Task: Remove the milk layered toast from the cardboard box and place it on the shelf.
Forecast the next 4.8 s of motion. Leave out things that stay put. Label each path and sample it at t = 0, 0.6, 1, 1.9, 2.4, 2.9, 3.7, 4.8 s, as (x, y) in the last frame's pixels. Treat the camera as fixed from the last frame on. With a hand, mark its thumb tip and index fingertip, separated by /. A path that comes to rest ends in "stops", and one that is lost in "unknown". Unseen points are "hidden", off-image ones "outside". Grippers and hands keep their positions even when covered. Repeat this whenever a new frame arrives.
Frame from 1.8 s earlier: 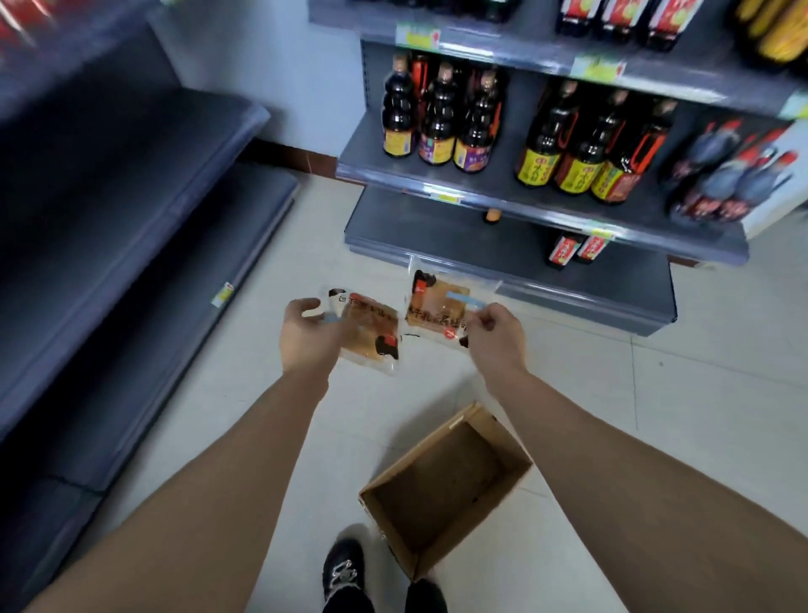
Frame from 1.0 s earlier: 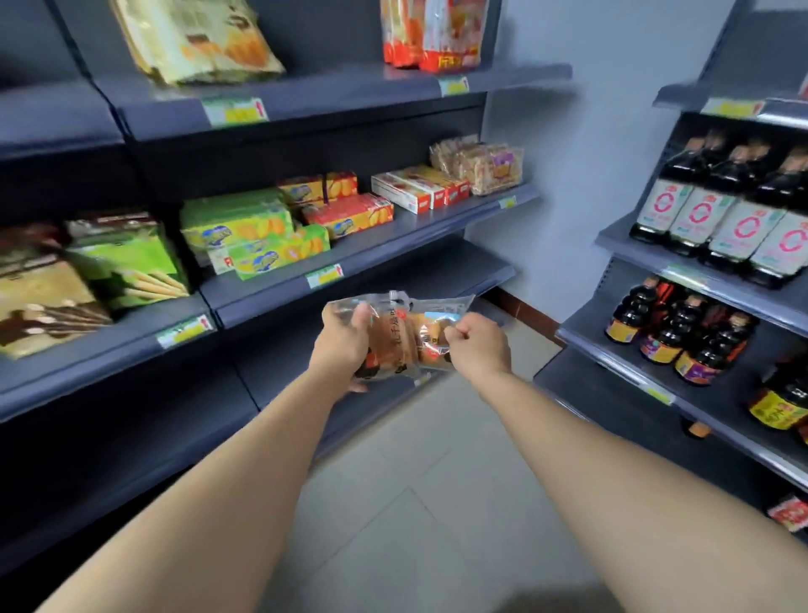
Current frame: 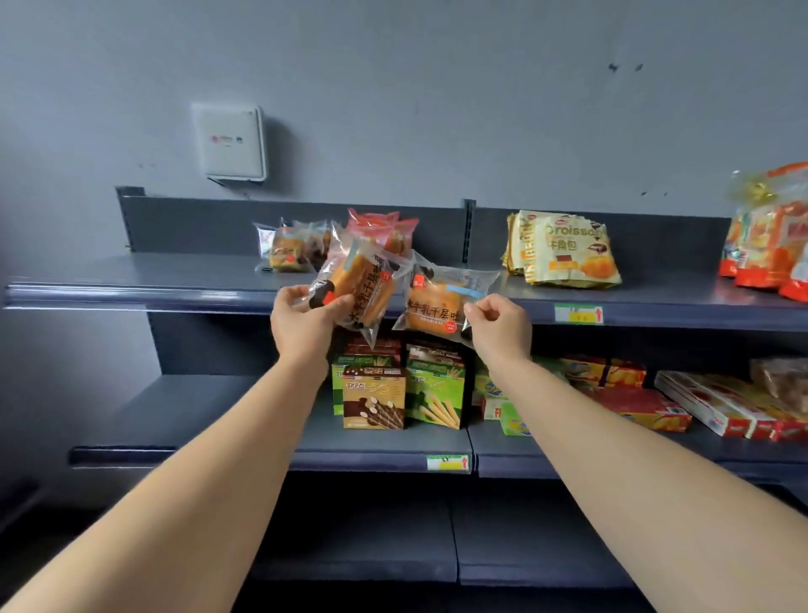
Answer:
clear packet of milk layered toast: (359, 282) (237, 235) (237, 239) (266, 251) stops
clear packet of milk layered toast: (442, 303) (307, 245) (279, 235) stops
left hand: (353, 295)/(314, 288) (229, 241)/(196, 227) (231, 238)/(216, 222) (262, 256)/(260, 236) (238, 201)/(258, 223) (245, 203)/(266, 230) (235, 202)/(277, 237) (261, 202)/(293, 231)
right hand: (470, 301)/(471, 318) (339, 245)/(340, 260) (306, 237)/(305, 247) (305, 244)/(308, 257) (322, 215)/(326, 242) (318, 209)/(321, 240) (332, 199)/(327, 230) (334, 211)/(324, 230)

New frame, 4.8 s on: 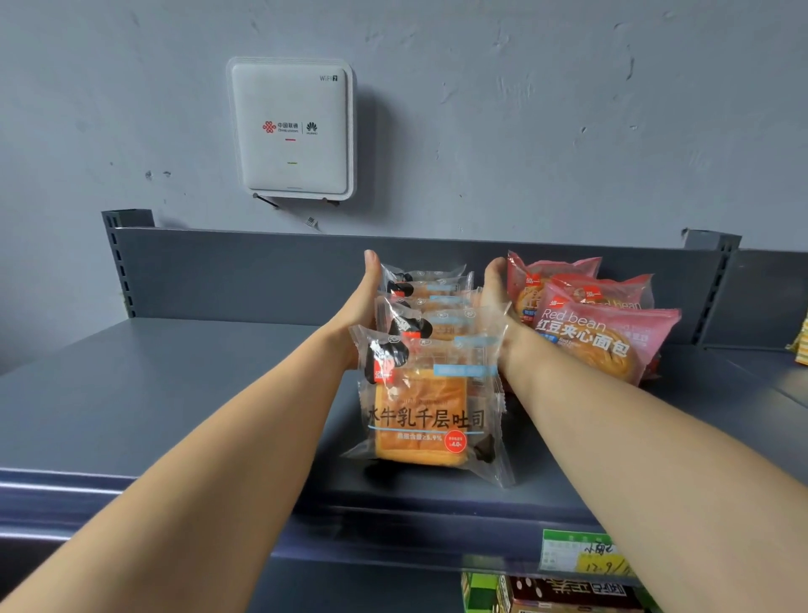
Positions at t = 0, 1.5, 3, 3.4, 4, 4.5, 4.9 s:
clear packet of milk layered toast: (427, 404) (427, 404) (420, 387) stops
red packet of red bean bread: (598, 348) (598, 348) (598, 348) (598, 348) (601, 369) (615, 365) (626, 353)
left hand: (367, 248)/(411, 295) (354, 258)/(365, 330) (404, 433)/(405, 371) (418, 331)/(325, 284) (558, 283)/(532, 214) (618, 400)/(590, 374) (633, 400)/(592, 340)
right hand: (499, 262)/(461, 290) (503, 255)/(445, 310) (445, 413)/(451, 328) (473, 347)/(485, 325) (617, 312)/(576, 352) (637, 370)/(667, 354) (657, 391)/(652, 347)

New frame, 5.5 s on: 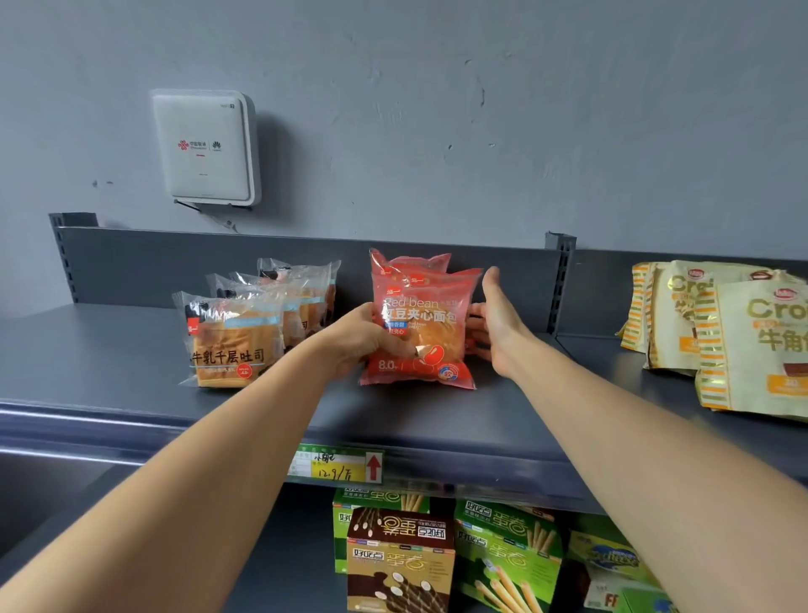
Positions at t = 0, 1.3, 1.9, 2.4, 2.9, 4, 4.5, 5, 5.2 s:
red packet of red bean bread: (423, 329) (413, 334) (412, 333) (411, 323) (406, 321) (399, 328) stops
cream-yellow croissant packs: (751, 344) (751, 344) (751, 344) (751, 344) (751, 344) (751, 344) (751, 344) (751, 344) outside
left hand: (414, 360)/(412, 322) (350, 247)/(402, 288) (411, 306)/(388, 299) (404, 303)/(379, 278) (395, 354)/(393, 289) (409, 262)/(407, 251) (568, 306)/(569, 306) (753, 364)/(718, 335) (790, 381)/(692, 325)
right hand: (489, 263)/(452, 304) (478, 256)/(425, 283) (478, 259)/(425, 283) (466, 259)/(422, 287) (464, 259)/(420, 286) (470, 315)/(472, 313) (631, 344)/(625, 338) outside outside

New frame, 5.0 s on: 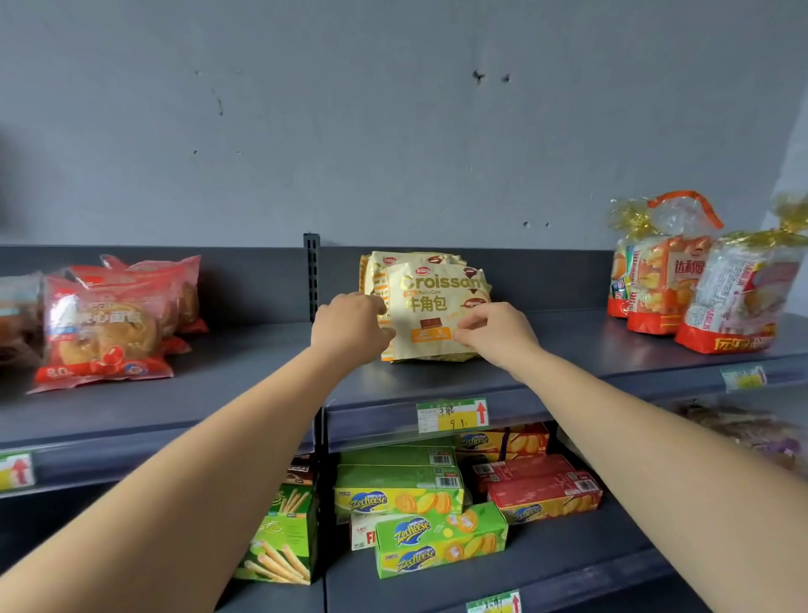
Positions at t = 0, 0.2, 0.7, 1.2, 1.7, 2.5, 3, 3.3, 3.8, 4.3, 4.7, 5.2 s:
cream-yellow croissant packs: (432, 310) (436, 311) (433, 308) (428, 307) (430, 305) (426, 308) (421, 309) (406, 309) (402, 309) stops
left hand: (392, 324)/(381, 306) (422, 333)/(380, 301) (407, 333)/(379, 282) (405, 332)/(372, 288) (422, 329)/(408, 301) (362, 254)/(394, 285) (358, 257)/(405, 290) (343, 258)/(391, 290) (340, 257)/(389, 288) (328, 236)/(342, 256) (449, 221)/(437, 240) (632, 285)/(609, 304)
right hand: (454, 330)/(455, 323) (465, 328)/(486, 303) (453, 326)/(470, 304) (453, 328)/(458, 307) (456, 316)/(455, 292) (513, 255)/(464, 286) (489, 262)/(445, 284) (475, 262)/(432, 284) (470, 262)/(428, 284) (477, 256)/(454, 280) (502, 288)/(504, 283) (654, 314)/(650, 315)

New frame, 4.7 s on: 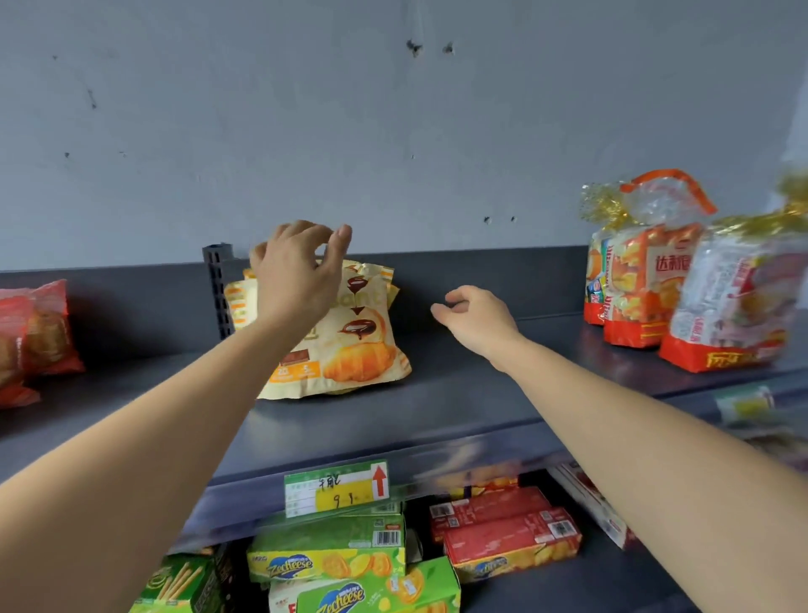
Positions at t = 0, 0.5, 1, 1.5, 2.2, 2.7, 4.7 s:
red and white pie bag with gold-tied top: (739, 294) (739, 294) (760, 299) (717, 300) (727, 300) (694, 297) (668, 302)
left hand: (342, 223)/(341, 247) (596, 294)/(571, 319) (728, 322)/(662, 295) (722, 329)/(682, 285) (760, 277)/(716, 288) (673, 265)/(668, 279) (599, 248)/(610, 271)
right hand: (434, 302)/(443, 295) (628, 330)/(624, 331) (785, 325)/(801, 314) (746, 318)/(734, 300) (777, 249)/(721, 267) (764, 241)/(694, 262) (706, 251)/(696, 268)

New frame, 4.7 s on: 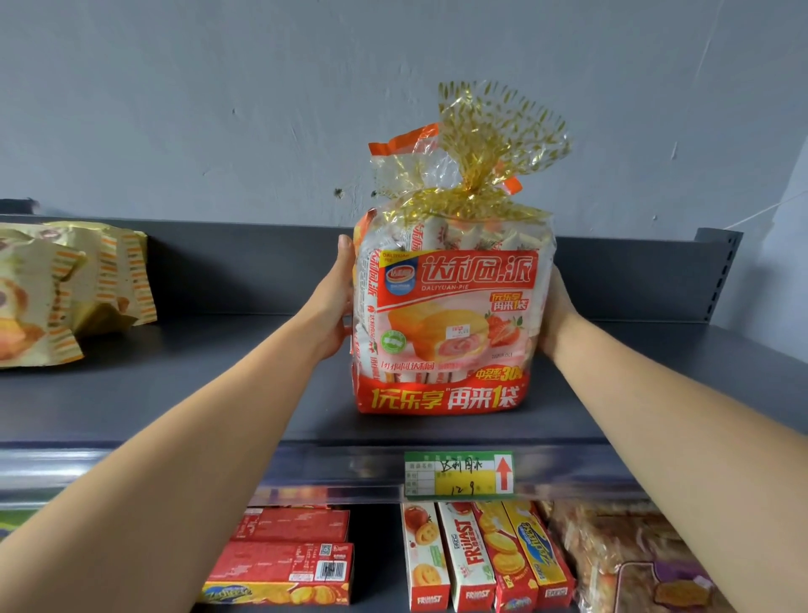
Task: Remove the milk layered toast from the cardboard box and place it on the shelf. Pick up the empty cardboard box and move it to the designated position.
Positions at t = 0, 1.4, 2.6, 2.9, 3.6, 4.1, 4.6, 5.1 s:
red and white pie bag with gold-tied top: (449, 313) (437, 311) (436, 313) (431, 311) (431, 311) (431, 311) hidden hidden
left hand: (347, 231)/(395, 265) (382, 299)/(389, 293) (362, 377)/(353, 360) (370, 405)/(367, 364) outside outside unknown
right hand: (528, 248)/(494, 270) (528, 252)/(478, 273) (489, 382)/(537, 350) (521, 424)/(550, 393) outside outside unknown

